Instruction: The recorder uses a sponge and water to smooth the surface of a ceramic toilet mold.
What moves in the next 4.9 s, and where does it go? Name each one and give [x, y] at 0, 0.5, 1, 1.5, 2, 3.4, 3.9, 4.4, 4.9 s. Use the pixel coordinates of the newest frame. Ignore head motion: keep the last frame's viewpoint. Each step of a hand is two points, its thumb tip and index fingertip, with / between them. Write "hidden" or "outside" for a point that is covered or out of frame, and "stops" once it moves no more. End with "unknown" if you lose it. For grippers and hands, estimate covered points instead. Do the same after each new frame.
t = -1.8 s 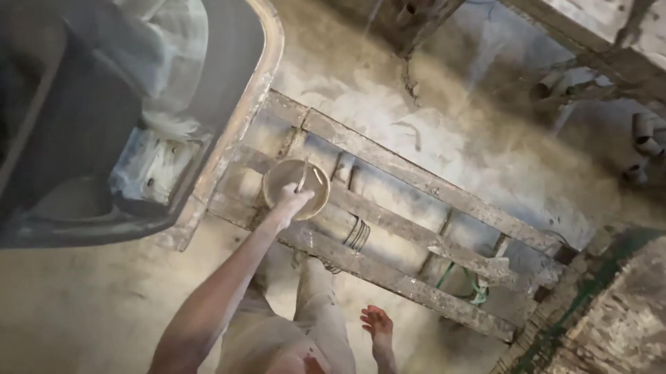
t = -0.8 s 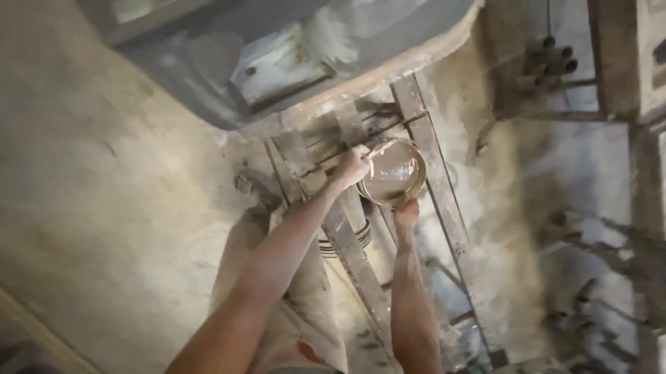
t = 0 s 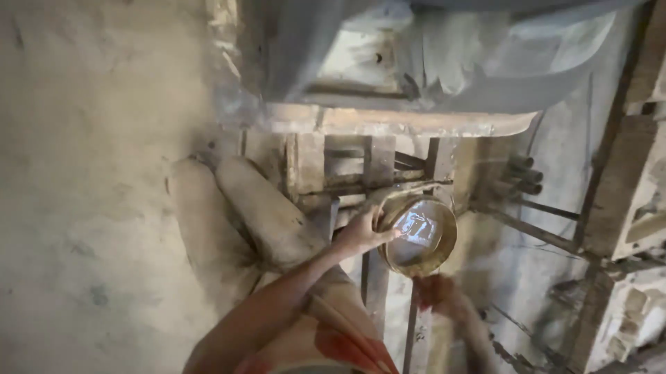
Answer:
small bucket with handle: [417, 235] [425, 247] [431, 244] [423, 243] [422, 241] [406, 243] stops
tan sponge: hidden hidden hidden hidden [428, 226] hidden [337, 104] [378, 73] [333, 99]
left hand: [397, 236]/[383, 229] [397, 237]/[384, 224] [407, 237]/[396, 224] [402, 232]/[385, 218] [399, 231]/[378, 210] [210, 189]/[149, 180] [212, 142]/[181, 136] [221, 71]/[201, 82] [224, 66]/[208, 76]
right hand: [415, 274]/[416, 293] [395, 228]/[394, 224] [394, 237]/[395, 230] [401, 238]/[401, 234] [423, 233]/[422, 226] [341, 51]/[349, 39] [337, 96]/[326, 81] [385, 97]/[387, 92] [339, 99]/[335, 98]

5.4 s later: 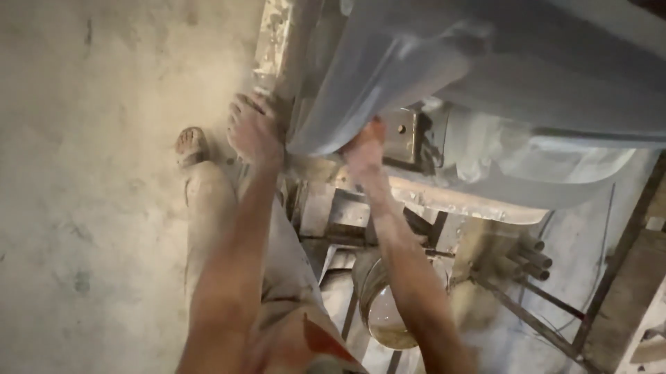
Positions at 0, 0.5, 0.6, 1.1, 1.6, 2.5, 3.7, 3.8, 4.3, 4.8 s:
tan sponge: [358, 144] [363, 147] [363, 148] [357, 155] [433, 152] [318, 161] [401, 290] [398, 291] [435, 314] [431, 328]
left hand: [254, 96]/[240, 100] [257, 102]/[234, 91] [250, 93]/[240, 101] [252, 94]/[239, 94] [254, 87]/[242, 93] [269, 87]/[249, 88] [267, 83]/[256, 92] [268, 84]/[257, 93] [419, 160]/[425, 148] [461, 90]/[461, 84]
right hand: [352, 133]/[357, 116] [358, 132]/[357, 124] [366, 133]/[367, 125] [357, 148]/[353, 135] [433, 165]/[421, 154] [325, 164]/[350, 136] [397, 288]/[398, 283] [397, 298]/[399, 291] [428, 314]/[438, 301] [425, 323]/[433, 312]

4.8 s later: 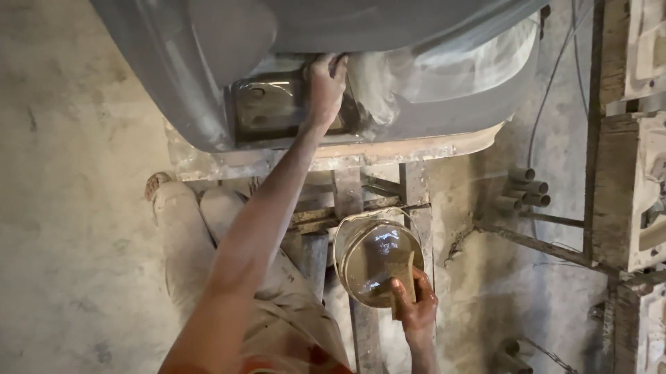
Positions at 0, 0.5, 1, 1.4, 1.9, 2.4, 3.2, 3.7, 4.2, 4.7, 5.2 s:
tan sponge: [403, 284] [411, 280] [389, 262] [377, 259] [379, 260] [420, 243] [346, 75] [464, 31] [449, 72] [428, 82] [185, 21]
left hand: [347, 58]/[346, 52] [319, 165]/[323, 163] [314, 73]/[306, 55] [311, 68]/[310, 59] [297, 240]/[295, 230] [167, 135]/[151, 128] [175, 115]/[164, 117] [187, 120]/[167, 124] [190, 131]/[174, 136] [187, 130]/[160, 119] [190, 126]/[155, 114]
right hand: [394, 281]/[402, 269] [404, 278]/[412, 265] [385, 268]/[404, 255] [368, 264]/[389, 246] [369, 256]/[377, 245] [442, 254]/[440, 233] [340, 76]/[368, 75] [454, 27]/[504, 28] [376, 78]/[406, 64] [401, 88]/[433, 93] [182, 60]/[173, 41]

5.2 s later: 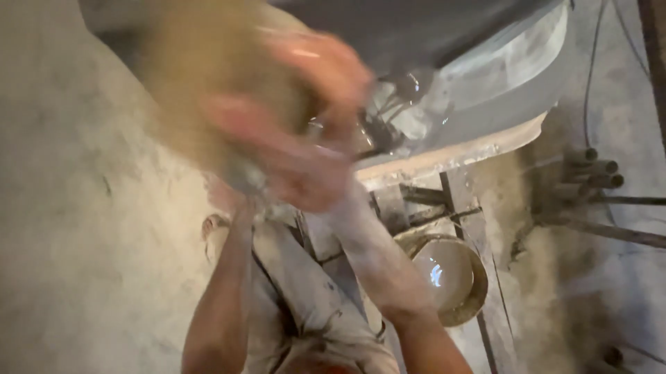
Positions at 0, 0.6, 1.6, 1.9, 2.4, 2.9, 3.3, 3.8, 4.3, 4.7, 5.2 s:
tan sponge: [229, 88] [308, 146] [280, 155] [274, 153] [455, 222] [447, 263] [444, 280] [550, 189] [434, 73] [396, 86] [356, 91]
left hand: [234, 169]/[203, 164] [229, 172]/[213, 171] [224, 181]/[209, 176] [222, 160]/[214, 170] [226, 161]/[220, 170] [229, 160]/[219, 167] [228, 160]/[221, 168] [233, 160]/[224, 165] [236, 157]/[226, 163] [248, 159]/[229, 161] [247, 162]/[226, 162]
right hand: [230, 123]/[222, 111] [325, 161]/[319, 141] [287, 160]/[284, 141] [281, 172]/[276, 173] [452, 238]/[455, 232] [429, 287]/[440, 287] [435, 290]/[438, 271] [526, 184]/[556, 177] [409, 78]/[420, 78] [370, 92]/[379, 88] [350, 95]/[360, 86]

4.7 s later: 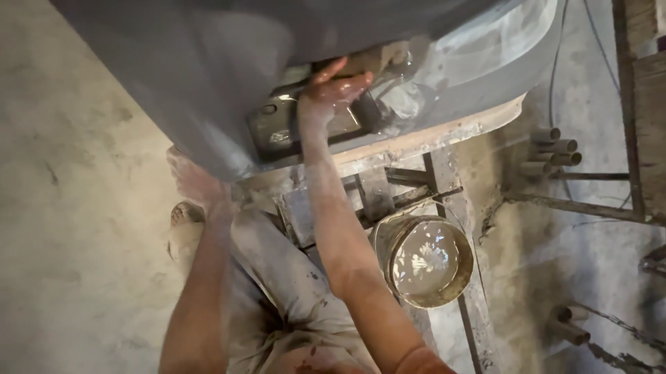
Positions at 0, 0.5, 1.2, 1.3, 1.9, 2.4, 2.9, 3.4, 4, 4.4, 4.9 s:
tan sponge: [366, 62] [324, 67] [314, 81] [280, 99] [267, 113] [312, 84] [315, 70] [328, 87] [385, 204] [413, 237] [434, 262]
left hand: [205, 144]/[183, 146] [205, 146]/[181, 147] [207, 159]/[184, 161] [207, 158]/[187, 162] [199, 167]/[170, 159] [211, 171]/[187, 177] [211, 160]/[179, 160] [214, 162]/[179, 160] [214, 154]/[181, 154] [215, 150]/[200, 158] [207, 148]/[197, 155]
right hand: [339, 69]/[349, 64] [317, 71]/[328, 61] [300, 78]/[339, 70] [287, 98]/[318, 80] [283, 103]/[290, 86] [302, 81]/[309, 74] [302, 109]/[301, 79] [309, 87]/[321, 75] [397, 216]/[395, 178] [424, 278]/[424, 268] [430, 268]/[430, 251]

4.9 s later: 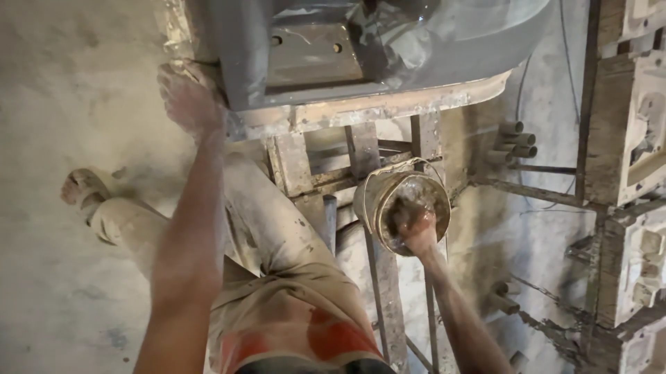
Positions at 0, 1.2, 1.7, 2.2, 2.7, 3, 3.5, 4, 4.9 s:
tan sponge: [406, 214] [350, 23] [359, 30] [298, 58] [281, 51] [269, 68] [267, 61] [266, 55] [279, 23]
left hand: [186, 61]/[173, 70] [163, 58]/[148, 69] [165, 57]/[147, 66] [169, 65]/[154, 74] [171, 65]/[154, 75] [172, 85]/[151, 81] [184, 90]/[163, 83] [166, 97]/[140, 87] [160, 84]/[140, 91]
right hand: [401, 220]/[403, 204] [355, 34]/[351, 22] [357, 27]/[361, 17] [301, 56]/[315, 43] [299, 22]/[305, 16] [271, 52]/[266, 58] [268, 50]/[268, 49] [273, 45]/[268, 36] [282, 10]/outside

